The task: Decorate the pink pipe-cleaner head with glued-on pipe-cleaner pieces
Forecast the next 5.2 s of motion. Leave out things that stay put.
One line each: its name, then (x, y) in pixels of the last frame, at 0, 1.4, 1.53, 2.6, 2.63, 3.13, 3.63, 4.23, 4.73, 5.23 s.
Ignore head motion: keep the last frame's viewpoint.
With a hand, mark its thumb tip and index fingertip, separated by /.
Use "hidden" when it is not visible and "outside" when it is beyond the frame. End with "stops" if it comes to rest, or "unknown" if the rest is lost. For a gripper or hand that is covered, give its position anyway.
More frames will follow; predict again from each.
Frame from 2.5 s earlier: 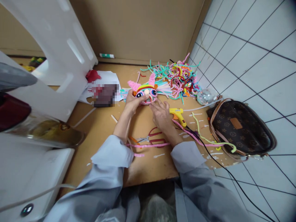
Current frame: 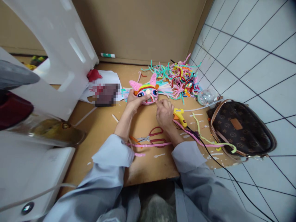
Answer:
yellow hot glue gun: (179, 113) (179, 113) (179, 113) (175, 111) (175, 111) (167, 105) (162, 104) stops
right hand: (158, 106)/(153, 101) (155, 99)/(153, 101) (155, 99)/(153, 101) (175, 115)/(181, 115) (175, 115)/(181, 114) (165, 110)/(169, 107) (162, 108)/(164, 105) (162, 109)/(162, 106) stops

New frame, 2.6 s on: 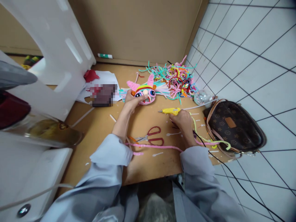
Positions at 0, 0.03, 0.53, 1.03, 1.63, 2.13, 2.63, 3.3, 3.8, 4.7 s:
yellow hot glue gun: (173, 111) (173, 111) (165, 105) (160, 103) stops
right hand: (172, 115)/(178, 114) (172, 114)/(178, 114) (163, 110)/(166, 107) (160, 108)/(162, 105) (160, 109)/(160, 106) stops

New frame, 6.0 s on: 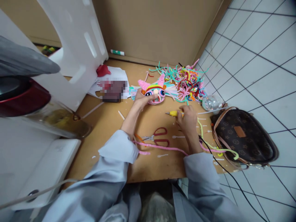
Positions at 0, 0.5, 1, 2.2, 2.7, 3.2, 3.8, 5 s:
left hand: (157, 96)/(147, 91) (158, 97)/(147, 92) (156, 96)/(146, 93) (154, 100)/(147, 94) (153, 101)/(147, 93) (152, 101)/(146, 94) stops
right hand: (178, 111)/(177, 109) (159, 99)/(156, 98) (158, 98)/(156, 99) (158, 97)/(157, 99) (158, 97)/(156, 99) (156, 95)/(156, 98) (160, 97)/(157, 98) (154, 95)/(158, 97)

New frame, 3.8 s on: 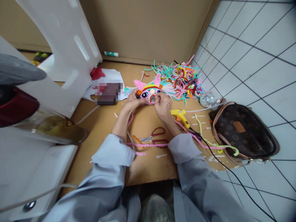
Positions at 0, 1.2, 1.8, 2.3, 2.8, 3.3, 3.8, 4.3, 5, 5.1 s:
left hand: (149, 101)/(143, 92) (147, 102)/(143, 90) (151, 100)/(144, 91) (151, 100)/(143, 90) (153, 102)/(145, 92) (153, 102)/(145, 91) (153, 101)/(146, 90) (152, 101)/(146, 89) (151, 100)/(144, 87) (152, 101)/(145, 87)
right hand: (156, 97)/(154, 98) (150, 95)/(154, 97) (151, 97)/(155, 96) (162, 96)/(159, 96) (155, 98)/(153, 97) (153, 97)/(153, 98) (153, 96)/(155, 97) (159, 94)/(157, 95) (173, 77)/(164, 69) (203, 62)/(190, 55)

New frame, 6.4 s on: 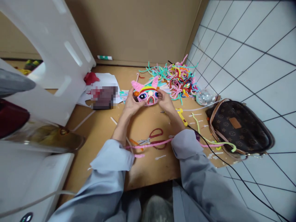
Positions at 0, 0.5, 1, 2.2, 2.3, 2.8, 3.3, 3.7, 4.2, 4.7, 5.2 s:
left hand: (148, 102)/(138, 87) (148, 106)/(139, 93) (146, 106)/(137, 93) stops
right hand: (153, 100)/(151, 91) (153, 107)/(156, 94) stops

